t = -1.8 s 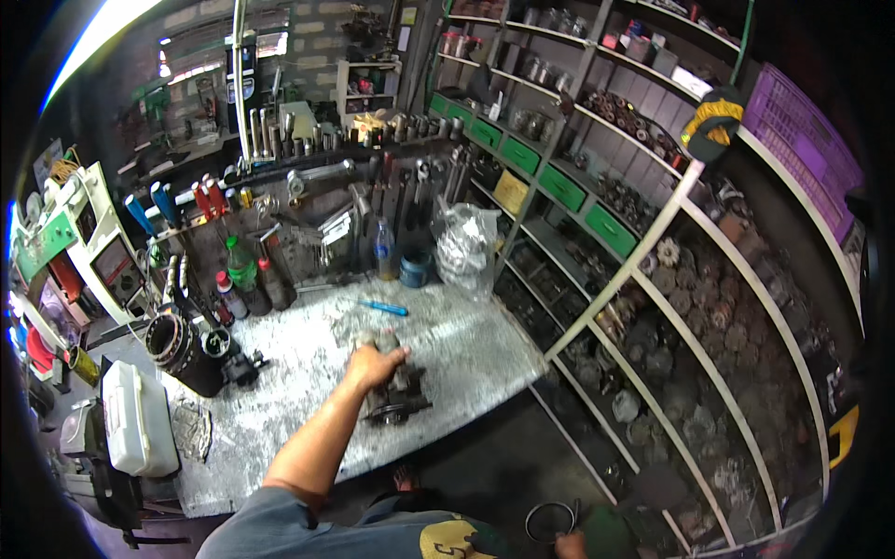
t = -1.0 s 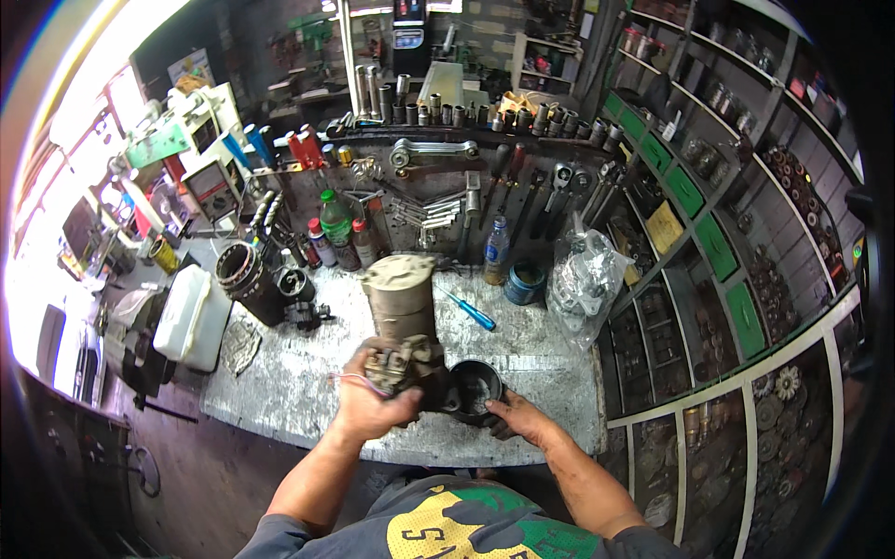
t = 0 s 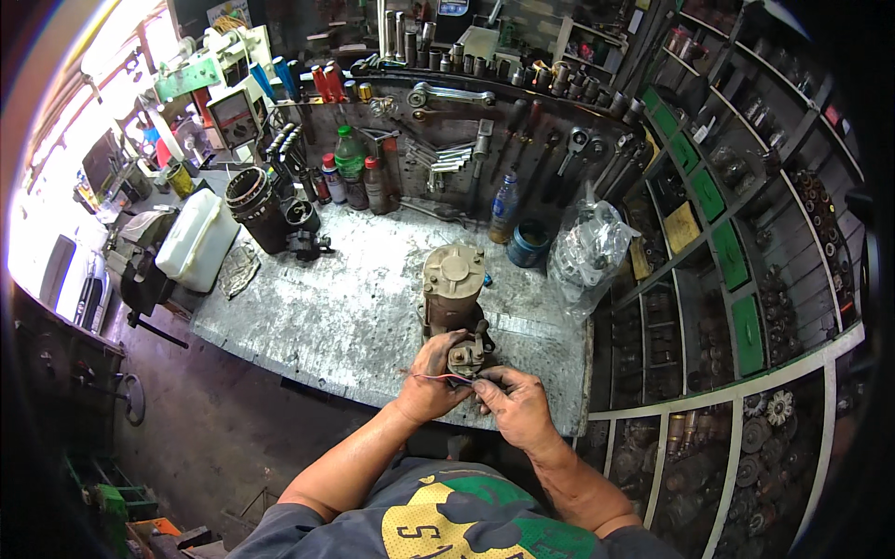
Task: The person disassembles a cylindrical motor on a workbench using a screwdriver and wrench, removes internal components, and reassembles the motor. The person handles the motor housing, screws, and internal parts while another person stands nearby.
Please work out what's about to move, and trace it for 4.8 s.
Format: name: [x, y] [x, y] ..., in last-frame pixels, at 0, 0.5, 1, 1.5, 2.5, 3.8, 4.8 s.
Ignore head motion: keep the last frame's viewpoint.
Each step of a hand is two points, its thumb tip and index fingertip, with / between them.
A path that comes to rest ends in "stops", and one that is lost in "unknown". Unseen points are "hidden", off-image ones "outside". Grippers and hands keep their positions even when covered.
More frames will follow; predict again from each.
left hand: [475, 381]/[460, 332] [421, 417]/[419, 376] [324, 503]/[304, 496] [343, 546]/[331, 546] [240, 542]/[249, 551] [43, 380]/[36, 372] unknown
right hand: [475, 384]/[471, 381] [492, 400]/[495, 389] [476, 432]/[482, 412] [382, 466]/[381, 454] [173, 392]/[177, 386] [146, 366]/[154, 363] [189, 448]/[202, 454]

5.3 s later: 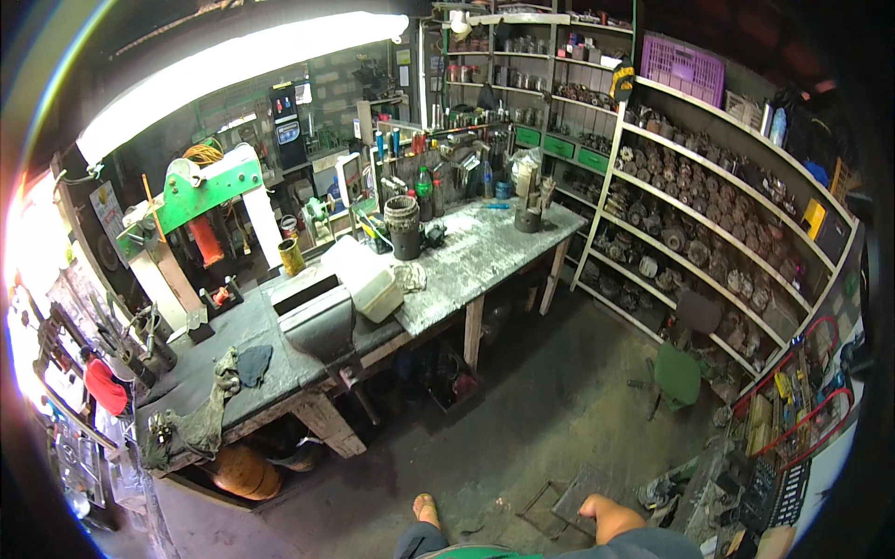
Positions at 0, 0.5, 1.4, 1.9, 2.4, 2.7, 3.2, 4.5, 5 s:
blue-handled claw hammer: hidden hidden hidden [479, 159] [475, 163] [478, 158] [542, 155] [562, 192] [539, 205]
blue screwdriver: [495, 207] [495, 207] [495, 207] [495, 207] [495, 207] [495, 207] [495, 207] [468, 193] [482, 235]
left hand: outside [444, 394]/[434, 377] [463, 239]/[457, 235] [507, 248]/[498, 247] [535, 286]/[527, 290] [556, 298]/[548, 304] [506, 279]/[494, 283] [471, 197]/[456, 198] [484, 245]/[471, 240]
right hand: [577, 517]/[581, 517] [554, 471]/[564, 465] [595, 339]/[600, 341] [558, 183]/[557, 183] [467, 168]/[466, 167] [467, 160]/[467, 160] [541, 149]/[537, 154] [559, 189]/[558, 192] [540, 208]/[533, 202]

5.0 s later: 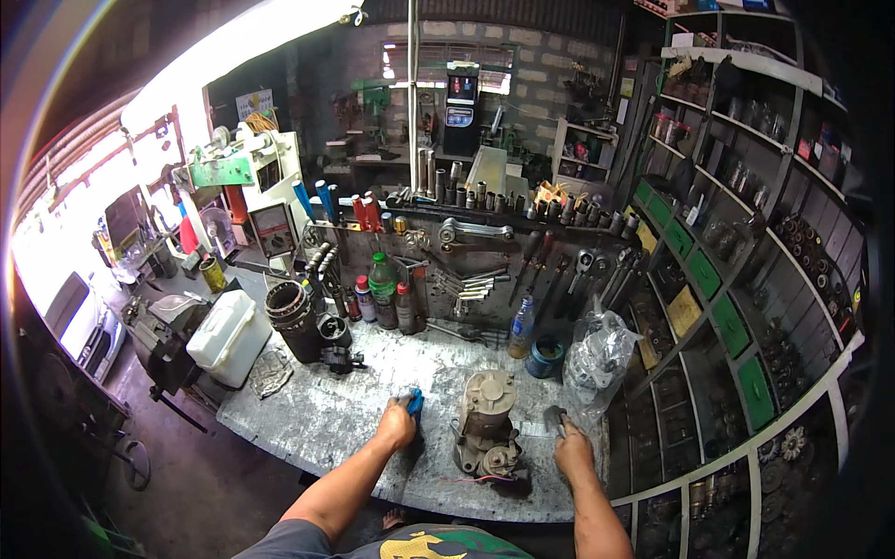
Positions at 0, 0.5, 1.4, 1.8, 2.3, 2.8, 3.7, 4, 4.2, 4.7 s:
cylindrical starter motor: [488, 423] [488, 423] [488, 423] [494, 435] [492, 445] [490, 455] stops
blue-handled claw hammer: [562, 430] [556, 453] stops
blue screwdriver: [414, 405] [413, 398] [412, 385] stops
three-way socket wrench: hidden hidden [528, 357] [517, 365] [502, 358] [518, 364] [536, 343] [549, 346] [546, 348] [548, 322]
left hand: [412, 417]/[409, 396] [455, 330]/[444, 325] [518, 399]/[520, 372] [512, 418]/[505, 372] [516, 421]/[500, 371] [516, 416]/[512, 378] [525, 379]/[529, 363] [536, 373]/[537, 360] stops
right hand: [560, 437]/[565, 417] [539, 455]/[553, 432] [509, 362]/[518, 335] [526, 372]/[530, 361] [518, 369]/[512, 349] [508, 365]/[520, 363] [532, 310]/[524, 311] [561, 371]/[553, 348] [543, 374]/[548, 343] [537, 340]/[535, 327]

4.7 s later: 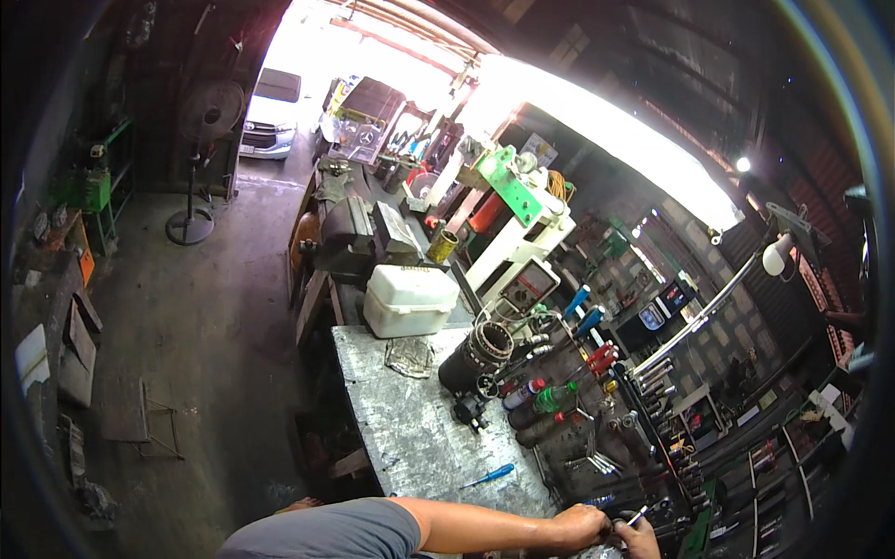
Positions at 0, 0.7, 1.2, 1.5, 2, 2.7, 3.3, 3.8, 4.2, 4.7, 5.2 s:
three-way socket wrench: [631, 521] [618, 529] [612, 525] [602, 521] [612, 534] [612, 531] [615, 526] [639, 531] outside outside outside
left hand: [598, 539]/[599, 533] [587, 544]/[591, 531] [584, 540]/[584, 529] [579, 540]/[579, 528] [582, 541]/[584, 531] [575, 538]/[582, 525] [576, 538]/[582, 527] [576, 537]/[577, 529] [580, 537]/[577, 528] [579, 537]/[587, 529] [576, 539]/[577, 525]
right hand: [615, 526]/[616, 517] [627, 514]/[617, 511] [607, 536]/[615, 521] [605, 507]/[597, 507] [629, 530]/[619, 521] [632, 525]/[627, 515] [619, 530]/[619, 523] [657, 513]/[640, 507] outside/[609, 553] outside outside

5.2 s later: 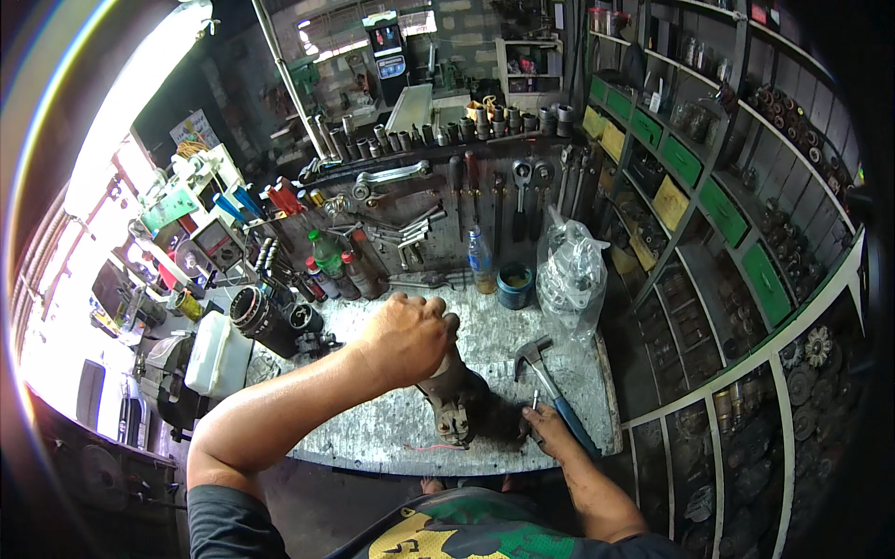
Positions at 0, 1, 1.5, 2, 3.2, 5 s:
three-way socket wrench: [533, 412] [558, 434] [504, 342] [413, 336] [417, 329] [452, 316]
left hand: [452, 343]/[438, 328] [417, 318]/[411, 314] [404, 323]/[404, 311] [433, 372]/[426, 347] [426, 370]/[431, 341] [441, 351]/[440, 342]
right hand: [522, 411]/[521, 417] [551, 432]/[560, 433] [509, 351]/[506, 335] [420, 353]/[414, 331] [414, 287]/[399, 306] [430, 342]/[424, 320]

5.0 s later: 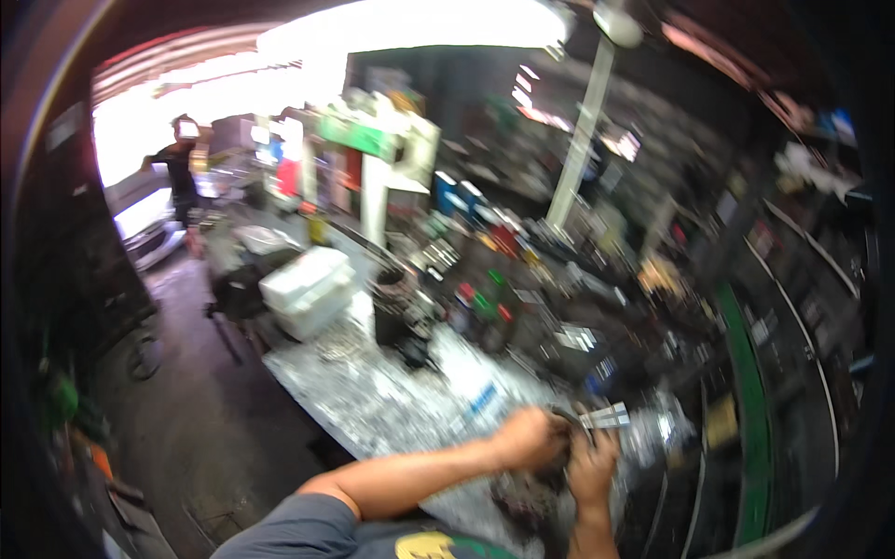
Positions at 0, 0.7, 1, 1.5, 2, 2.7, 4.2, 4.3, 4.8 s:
cylindrical starter motor: [529, 489] [543, 480] [542, 482] [540, 482] [536, 485] [554, 463] stops
blue-handled claw hammer: [589, 503] [589, 503] [589, 503] [589, 503] [589, 503] [589, 503] [644, 479] [671, 457] [641, 445]
three-way socket wrench: [594, 421] [585, 424] [581, 416] [583, 420] [593, 431] [647, 447] hidden hidden hidden
left hand: [561, 439]/[562, 432] [557, 439]/[562, 423] [565, 438]/[568, 424] [559, 440]/[566, 424] [564, 440]/[565, 418] [556, 413]/[552, 405] [562, 477]/[561, 421] stops
right hand: [574, 431]/[580, 412] [565, 431]/[571, 411] [564, 430]/[571, 411] [567, 431]/[575, 410] [574, 429]/[578, 411] [623, 443]/[634, 432] [639, 463]/[638, 469] [652, 447]/[658, 441] [630, 435]/[637, 427]

